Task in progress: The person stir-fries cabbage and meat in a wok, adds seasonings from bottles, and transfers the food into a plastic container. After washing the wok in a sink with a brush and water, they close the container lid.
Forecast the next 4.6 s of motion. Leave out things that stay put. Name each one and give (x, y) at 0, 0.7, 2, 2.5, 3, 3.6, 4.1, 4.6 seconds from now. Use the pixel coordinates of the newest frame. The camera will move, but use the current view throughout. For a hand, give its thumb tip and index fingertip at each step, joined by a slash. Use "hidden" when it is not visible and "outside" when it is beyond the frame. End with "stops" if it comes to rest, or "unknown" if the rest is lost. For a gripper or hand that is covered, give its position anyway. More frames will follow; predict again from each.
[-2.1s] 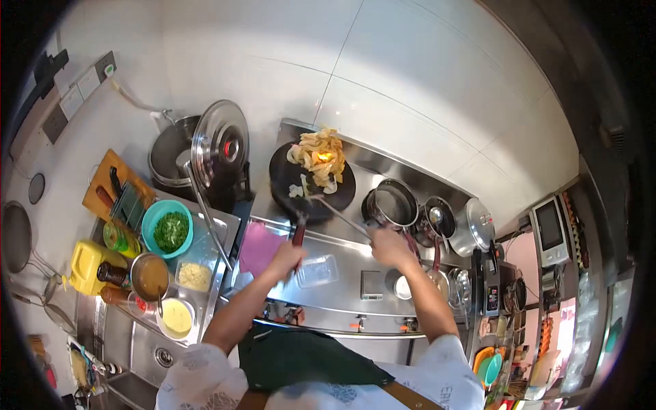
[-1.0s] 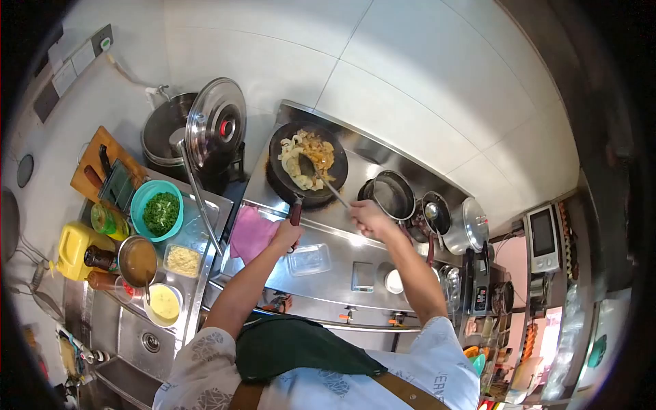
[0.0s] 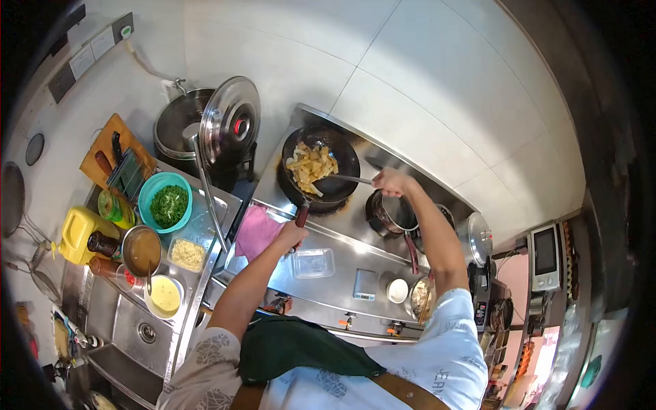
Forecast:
long metal spatula: (350, 178) (340, 161) (340, 207) (347, 213) (334, 195) (337, 189) (341, 196) (344, 157)
stir-fried cabbage and meat: (311, 166) (313, 168) (326, 159) (322, 161) (318, 167) stops
left hand: (308, 232)/(303, 233) (308, 232)/(302, 231) (313, 239)/(308, 246) (310, 250)/(304, 257) (312, 231)/(306, 233) stops
right hand: (376, 185)/(378, 187) (362, 177)/(358, 173) (360, 238)/(360, 232) (378, 250)/(375, 239) (348, 227)/(349, 217) (343, 220)/(345, 214) (358, 219)/(355, 221) (355, 165)/(357, 169)

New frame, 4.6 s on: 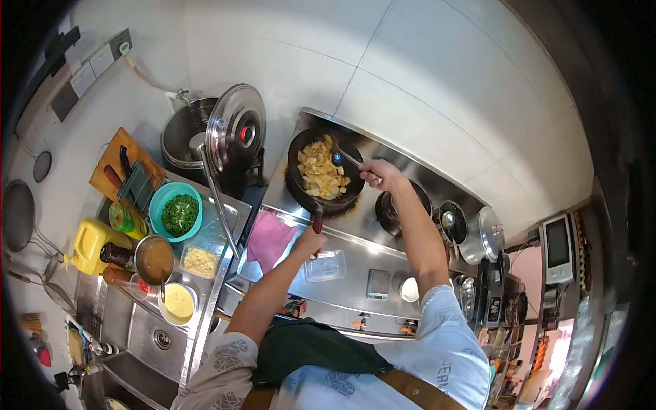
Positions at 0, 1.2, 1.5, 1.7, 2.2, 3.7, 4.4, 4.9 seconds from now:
long metal spatula: (350, 159) (354, 202) (351, 209) (356, 220) (363, 216) (354, 175) (367, 180) (357, 170)
left hand: (324, 239)/(321, 236) (321, 240)/(318, 246) (323, 241)/(318, 246) (325, 239)/(317, 247) (327, 235)/(322, 239) (318, 241)/(311, 238) (277, 285)/(274, 280) (272, 290)/(270, 285)
right hand: (362, 166)/(363, 170) (375, 236)/(375, 228) (368, 237)/(371, 230) (376, 246)/(379, 239) (381, 242)/(381, 234) (365, 192)/(365, 194) (388, 198)/(387, 202) (380, 185)/(384, 186)

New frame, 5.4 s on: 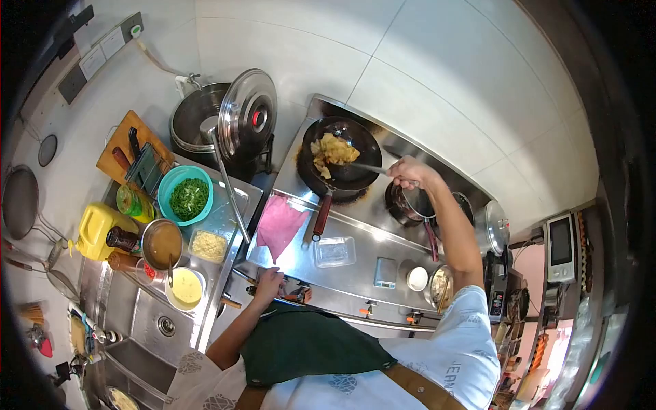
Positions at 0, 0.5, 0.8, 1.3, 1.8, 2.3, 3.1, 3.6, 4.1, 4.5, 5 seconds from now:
long metal spatula: (365, 167) (377, 158) (352, 165) (376, 192) (374, 195) (355, 176) (362, 190) (360, 185) (384, 185) (402, 193) (399, 186)
stir-fried cabbage and meat: (332, 153) (333, 155) (330, 161) (345, 143) (333, 159) stops
handful of chopped scallions: hidden hidden hidden hidden hidden hidden (189, 188) (177, 196) (282, 149) (351, 159) (351, 159)
left hand: (282, 274)/(280, 269) (284, 271)/(284, 268) (318, 219)/(318, 229) (337, 220)/(333, 222) (336, 220)/(330, 221) (236, 201)/(233, 199) (190, 186)/(185, 181) (173, 184)/(176, 183) (285, 139)/(290, 138) (340, 124)/(340, 126) (357, 134)/(354, 124)
right hand: (389, 174)/(393, 179) (396, 174)/(399, 177) (378, 188)/(373, 181) (399, 227)/(395, 217) (395, 223)/(393, 217) (372, 209)/(371, 198) (383, 226)/(384, 210) (370, 212)/(366, 208) (388, 216)/(382, 214) (407, 224)/(404, 216) (395, 212)/(395, 205)

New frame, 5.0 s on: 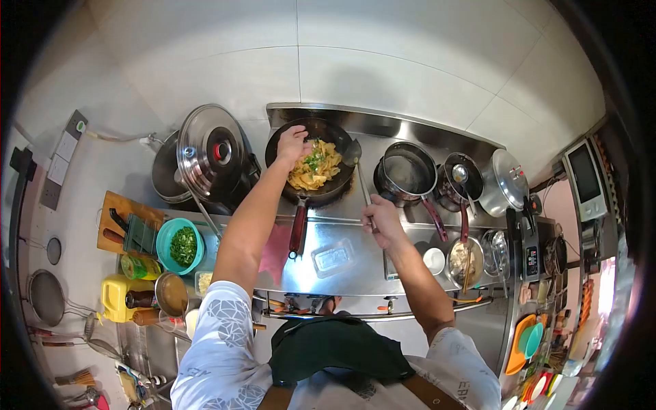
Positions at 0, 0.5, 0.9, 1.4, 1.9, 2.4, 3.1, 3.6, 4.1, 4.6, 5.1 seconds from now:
black wok with red handle: (311, 159) (311, 159) (311, 159) (311, 158) (309, 160) (309, 162) (299, 170) (294, 171) (292, 180) (288, 175) (292, 160)
long metal spatula: (362, 179) (317, 157) (342, 194) (324, 177) (344, 156) (330, 184) (332, 212) (315, 202) (332, 216) (335, 207) (340, 195)
stir-fried cabbage and meat: (315, 166) (305, 164) (313, 171) (307, 160) (308, 168) (307, 174) (301, 153) (296, 155) (307, 156) (304, 147) (305, 158)
left hand: (306, 136)/(302, 126) (286, 202)/(292, 213) (292, 150)/(287, 143) (297, 204)/(291, 203) (322, 228)/(317, 232) (308, 224)/(301, 231) (303, 246)/(299, 252) (304, 244)/(299, 252) (302, 264)/(300, 270) (298, 261)/(294, 266) (306, 230)/(300, 235)
right hand: (364, 210)/(364, 202) (339, 176)/(331, 168) (383, 212)/(378, 206) (348, 203)/(347, 198) (364, 157)/(367, 160) (377, 197)/(362, 187) (372, 239)/(363, 225) (359, 238)/(351, 223) (368, 247)/(358, 229) (373, 250)/(370, 234) (361, 241)/(361, 223)

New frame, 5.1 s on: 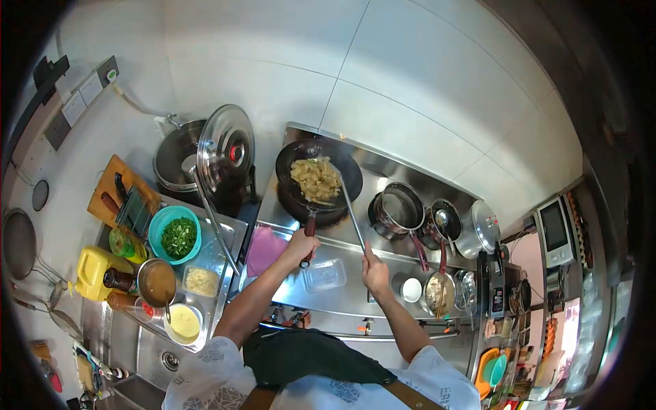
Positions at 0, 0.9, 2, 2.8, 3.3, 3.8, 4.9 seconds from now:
long metal spatula: (352, 215) (339, 169) (342, 186) (351, 178) (357, 177) (340, 212) (368, 199)
left hand: (320, 240)/(314, 244) (302, 241)/(297, 242) (266, 297)/(261, 291) (263, 306)/(259, 300) (266, 307)/(262, 302) (285, 303)/(283, 299) (277, 326)/(276, 322)
right hand: (363, 258)/(366, 243) (357, 184)/(356, 186) (375, 188)/(368, 186) (372, 183)/(377, 184) (378, 182)/(386, 186) (364, 246)/(361, 229) (369, 247)/(374, 236)

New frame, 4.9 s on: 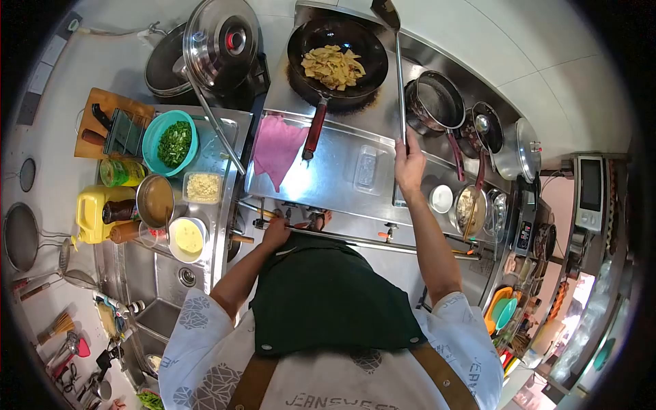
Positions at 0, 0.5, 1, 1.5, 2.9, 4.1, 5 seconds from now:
black wok with red handle: (337, 61) (337, 61) (337, 61) (336, 63) (353, 99) stops
long metal spatula: (400, 80) (404, 69) (380, 75) (364, 100) (371, 153) (380, 141) (395, 123)
stir-fried cabbage and meat: (332, 68) (332, 68) (330, 60) (326, 62) (327, 111) (342, 94) (323, 116)
left hand: (289, 229)/(288, 224) (304, 223)/(303, 222) (313, 124)/(316, 132) (327, 150)/(325, 152) (300, 188)/(296, 182) (308, 186)/(301, 184) (305, 188)/(296, 187)
right hand: (399, 140)/(406, 128) (439, 91)/(437, 87) (411, 87)/(407, 81) (384, 125)/(383, 122) (396, 188)/(380, 189) (394, 178)/(397, 171) (436, 166)/(437, 157)

